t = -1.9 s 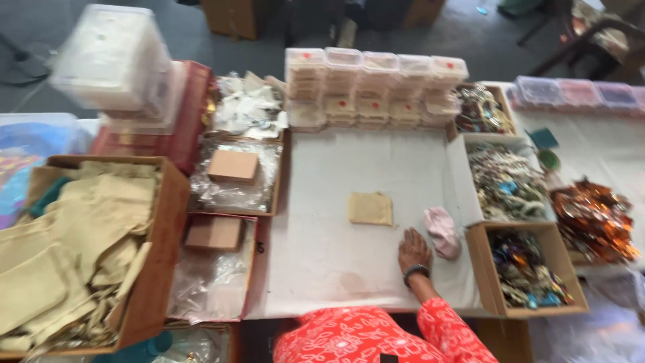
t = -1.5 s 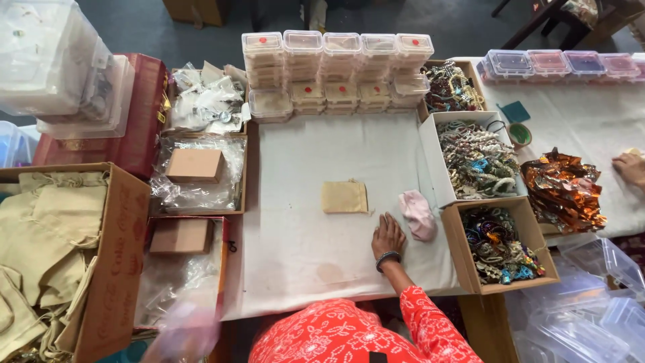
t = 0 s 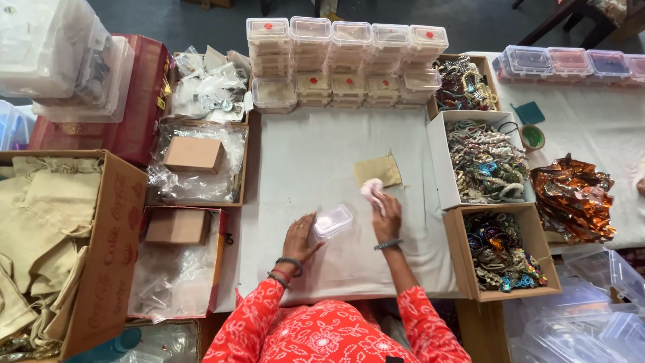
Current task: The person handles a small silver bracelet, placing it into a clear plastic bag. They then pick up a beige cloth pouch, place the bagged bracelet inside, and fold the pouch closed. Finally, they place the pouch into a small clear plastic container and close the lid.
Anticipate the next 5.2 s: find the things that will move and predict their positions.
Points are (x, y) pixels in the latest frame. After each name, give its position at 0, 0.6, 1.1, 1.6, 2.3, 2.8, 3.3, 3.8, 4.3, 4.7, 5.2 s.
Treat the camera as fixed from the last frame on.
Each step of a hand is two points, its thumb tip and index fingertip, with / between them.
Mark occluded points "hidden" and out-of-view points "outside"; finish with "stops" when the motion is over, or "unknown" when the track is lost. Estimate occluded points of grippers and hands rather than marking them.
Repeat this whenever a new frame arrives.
small clear plastic container: (332, 222) (327, 225) (331, 220) (332, 223) (332, 215) (332, 214) (320, 224) (324, 210) (327, 207) (347, 211) (324, 206)
pink wiping cloth: (373, 192) (340, 204) (348, 201) (367, 224) (323, 222) (336, 213) (345, 237) (324, 222) (318, 265) (320, 245) (322, 219)
left hand: (323, 243)/(312, 210) (325, 243)/(310, 206) (326, 242)/(313, 207) (320, 216)/(317, 211) (312, 213)/(323, 206) (319, 218)/(328, 210) (301, 209)/(310, 204) (310, 213)/(319, 206) (315, 210)/(321, 204) (339, 215)/(337, 219) (314, 211)/(320, 206)
right hand: (373, 202)/(375, 192) (338, 218)/(337, 202) (350, 217)/(346, 204) (371, 234)/(369, 222) (322, 235)/(317, 224) (342, 213)/(342, 204) (354, 224)/(353, 215) (317, 245)/(314, 233) (319, 238)/(314, 229) (333, 241)/(331, 227) (325, 235)/(324, 217)

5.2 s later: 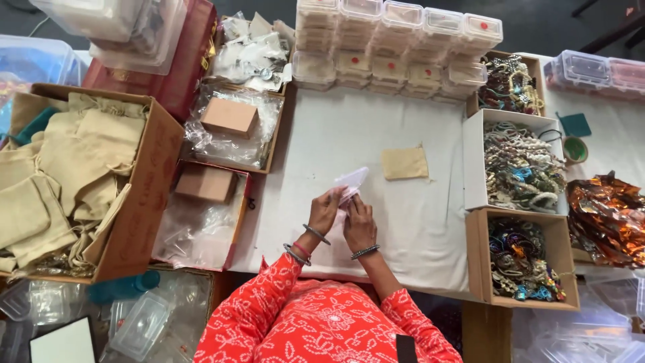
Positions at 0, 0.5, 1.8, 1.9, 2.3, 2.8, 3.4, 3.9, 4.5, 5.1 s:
small clear plastic container: (351, 187) (351, 191) (364, 205) (364, 209) (353, 203) (339, 199) (355, 201) (349, 203) (346, 205) (341, 209)
pink wiping cloth: (347, 200) (333, 251) (353, 230) (349, 233) (363, 219) (364, 220) (357, 214) (387, 219) (374, 189) (362, 189)
left hand: (340, 190)/(346, 186) (338, 188)/(346, 182) (346, 189)/(360, 188) (347, 189)/(359, 188) (335, 188)/(345, 188) (326, 195)/(331, 194) (344, 207)/(359, 208) (338, 194)/(342, 187) (336, 219)/(332, 188) (336, 225)/(332, 190)
right hand: (347, 215)/(348, 198) (332, 228)/(333, 216) (371, 210)/(357, 201) (366, 211)/(350, 204) (382, 206)/(379, 200) (375, 215)/(373, 207) (342, 234)/(339, 223) (403, 212)/(407, 201) (367, 202)/(372, 191) (352, 204)/(353, 195)

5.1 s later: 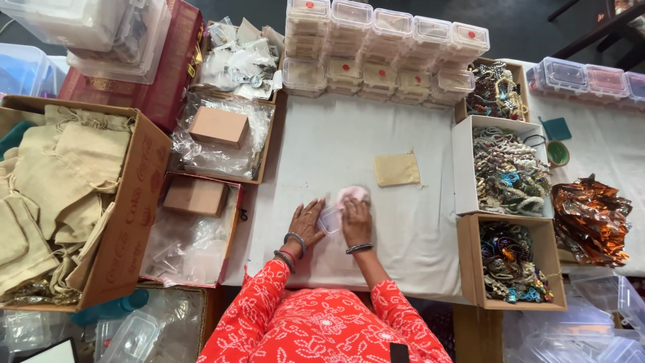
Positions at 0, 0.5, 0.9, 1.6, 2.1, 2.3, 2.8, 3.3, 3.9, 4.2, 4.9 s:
small clear plastic container: (332, 217) (334, 217) (336, 216) (332, 213) (337, 212) (338, 213) (335, 205) (333, 207) (330, 207) (337, 213) (342, 199)
pink wiping cloth: (353, 197) (353, 208) (356, 207) (351, 198) (352, 211) (354, 212) (348, 222) (349, 241) (353, 227) (366, 202) (337, 207)
left hand: (327, 232)/(322, 198) (324, 231)/(325, 201) (333, 224)/(315, 205) (329, 225)/(329, 192) (329, 226)/(330, 199) (329, 221)/(327, 196) (328, 207)/(320, 199) (324, 204)/(325, 205) (317, 206)/(318, 196) (319, 205)/(327, 200) (332, 205)/(334, 199)
right hand: (343, 212)/(344, 202) (353, 209)/(357, 200) (354, 208)/(357, 200) (344, 216)/(339, 203) (349, 216)/(354, 203) (352, 218)/(358, 209) (346, 219)/(350, 208) (348, 237)/(347, 228) (354, 221)/(353, 212) (363, 201)/(367, 193) (338, 215)/(341, 203)

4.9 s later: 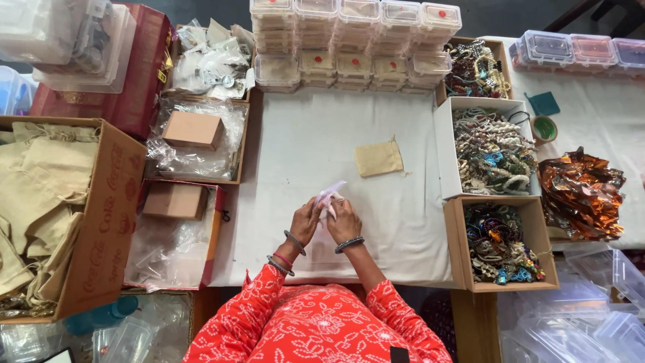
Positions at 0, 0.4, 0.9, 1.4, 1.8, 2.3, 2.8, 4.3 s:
small clear plastic container: (331, 197) (321, 197) (333, 193) (331, 195) (337, 198) (319, 202) (334, 204) (324, 179)
pink wiping cloth: (328, 205) (339, 213) (327, 207) (318, 220) (323, 221) (354, 211) (333, 219) (446, 241)
left hand: (321, 204)/(323, 197) (310, 197)/(313, 185) (323, 201)/(327, 191) (319, 192)/(322, 189) (326, 197)/(330, 193) (293, 193)/(305, 192) (315, 192)/(323, 188) (314, 222)/(301, 208)
right hand: (328, 213)/(331, 201) (341, 218)/(340, 205) (327, 216)/(330, 199) (325, 229)/(315, 214) (324, 229)/(322, 216) (360, 213)/(359, 200) (342, 208)/(326, 197) (395, 159)/(404, 155)

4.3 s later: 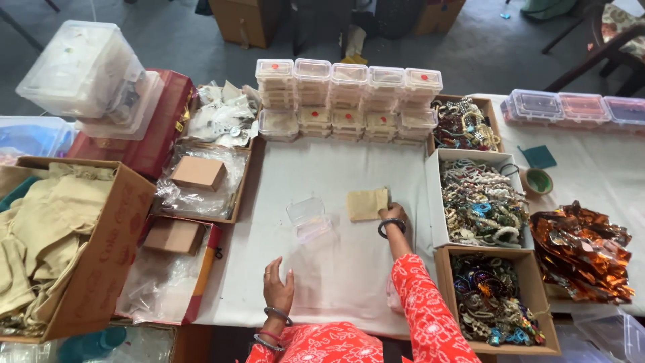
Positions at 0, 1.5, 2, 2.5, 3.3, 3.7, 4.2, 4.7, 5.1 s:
beige cloth pouch: (368, 205) (333, 273) (332, 272) (325, 266) (329, 267) (337, 268) (340, 271) (335, 273) (334, 269)
left hand: (290, 270)/(279, 256) (324, 259)/(327, 254) (324, 265)/(326, 250) (317, 263)/(318, 258) (320, 265)/(321, 259) (314, 262)/(319, 264) (316, 269)/(317, 266) (322, 274)/(319, 257) (318, 271)/(315, 253)
right hand: (380, 209)/(390, 205) (350, 279)/(340, 274) (345, 270)/(343, 260) (353, 269)/(351, 265) (353, 264)/(351, 256) (343, 265)/(342, 266) (346, 266)/(345, 266) (340, 270)/(339, 269) (344, 265)/(342, 264)

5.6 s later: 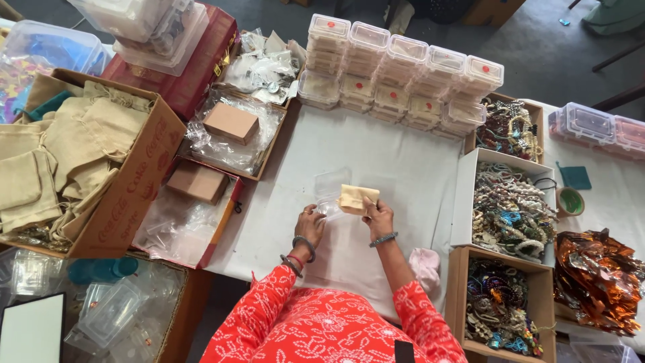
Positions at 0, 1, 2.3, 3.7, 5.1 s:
small clear plastic container: (331, 196) (333, 201) (336, 202) (337, 201) (337, 211)
beige cloth pouch: (359, 200) (333, 209) stops
left hand: (325, 222)/(324, 216) (322, 224)/(320, 207) (323, 222)/(330, 210) (333, 235)/(337, 214) (324, 251)/(329, 230)
right hand: (366, 197)/(365, 198) (335, 205)/(346, 206) (345, 218)/(345, 211) (345, 227)/(345, 211) (349, 218)/(351, 205)

